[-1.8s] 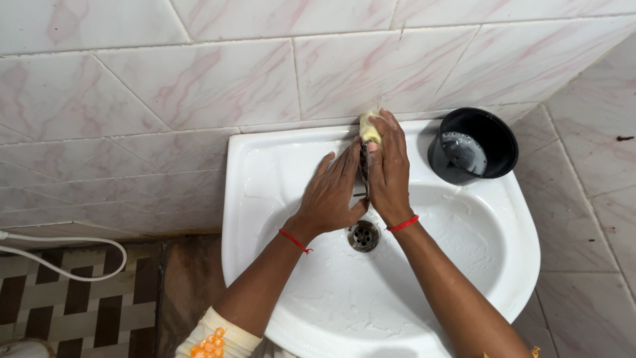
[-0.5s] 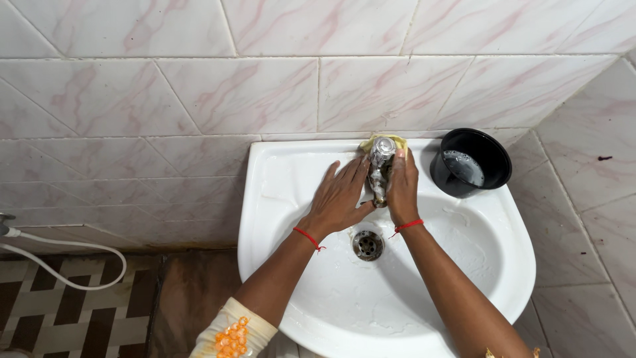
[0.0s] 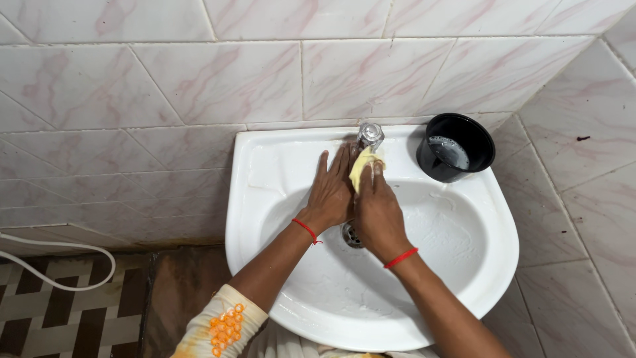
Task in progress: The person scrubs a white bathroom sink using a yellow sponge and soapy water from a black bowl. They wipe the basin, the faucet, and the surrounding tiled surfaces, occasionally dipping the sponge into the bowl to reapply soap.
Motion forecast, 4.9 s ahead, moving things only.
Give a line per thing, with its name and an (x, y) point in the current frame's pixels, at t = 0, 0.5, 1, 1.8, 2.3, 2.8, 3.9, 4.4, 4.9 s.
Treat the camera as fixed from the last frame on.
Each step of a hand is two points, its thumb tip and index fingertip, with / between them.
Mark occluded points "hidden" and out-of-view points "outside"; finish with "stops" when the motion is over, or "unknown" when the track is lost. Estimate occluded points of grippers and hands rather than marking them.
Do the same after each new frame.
yellow sponge cloth: (364, 166) (361, 164) (378, 176) (372, 176) (371, 171) (387, 229) (290, 162) (273, 162) (294, 154)
left hand: (362, 198)/(360, 152) (361, 197)/(364, 155) (355, 194)/(352, 148) (355, 193)/(353, 150) (353, 195)/(352, 149) (363, 195)/(375, 178) (277, 142)/(278, 141) (262, 144)/(264, 143) (267, 143)/(268, 142)
right hand: (360, 197)/(373, 164) (363, 192)/(365, 159) (365, 190)/(378, 192) (381, 169)/(364, 170) (369, 200)/(357, 190) (396, 232)/(359, 198) (271, 212)/(273, 180) (258, 209)/(258, 179) (288, 181)/(287, 155)

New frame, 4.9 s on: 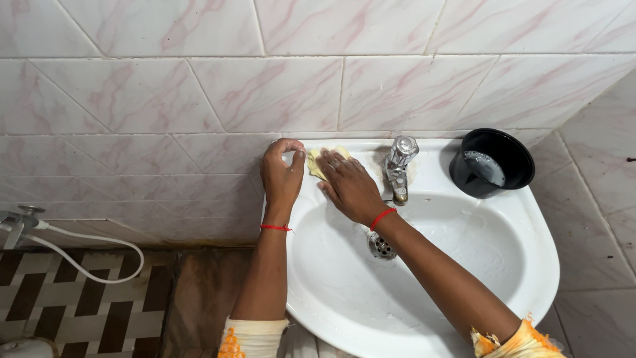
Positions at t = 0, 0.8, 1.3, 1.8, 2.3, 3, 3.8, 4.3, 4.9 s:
yellow sponge cloth: (324, 162) (334, 165) (336, 165) (335, 163) (315, 190) (304, 259) (450, 256) (453, 246) (451, 250)
left hand: (299, 151)/(300, 149) (318, 163)/(317, 158) (320, 163)/(317, 157) (320, 163)/(318, 158) (322, 157)/(317, 156) (318, 164)/(313, 159) (321, 175)/(316, 167) (319, 211)/(313, 163) (326, 206)/(308, 165)
right hand: (318, 188)/(317, 162) (343, 184)/(327, 167) (345, 185)/(329, 169) (344, 182)/(329, 163) (300, 216)/(301, 205) (306, 310)/(302, 262) (441, 268)/(451, 243) (429, 278)/(446, 252) (429, 273)/(441, 234)

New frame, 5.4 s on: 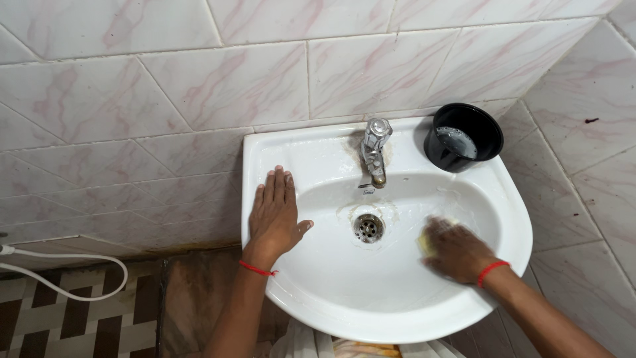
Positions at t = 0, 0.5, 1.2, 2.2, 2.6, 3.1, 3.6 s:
yellow sponge cloth: (432, 239) (345, 301) (307, 167) (309, 177) (307, 177) (305, 199) (317, 207)
left hand: (310, 223)/(287, 172) (308, 230)/(299, 175) (308, 233)/(299, 180) (301, 208)/(283, 170) (305, 211)/(287, 173) (307, 202)/(283, 167) (301, 204)/(291, 174)
right hand: (417, 259)/(427, 218) (355, 330)/(326, 289) (311, 191)/(301, 160) (321, 209)/(301, 173) (313, 210)/(302, 170) (319, 205)/(302, 187) (319, 206)/(314, 195)

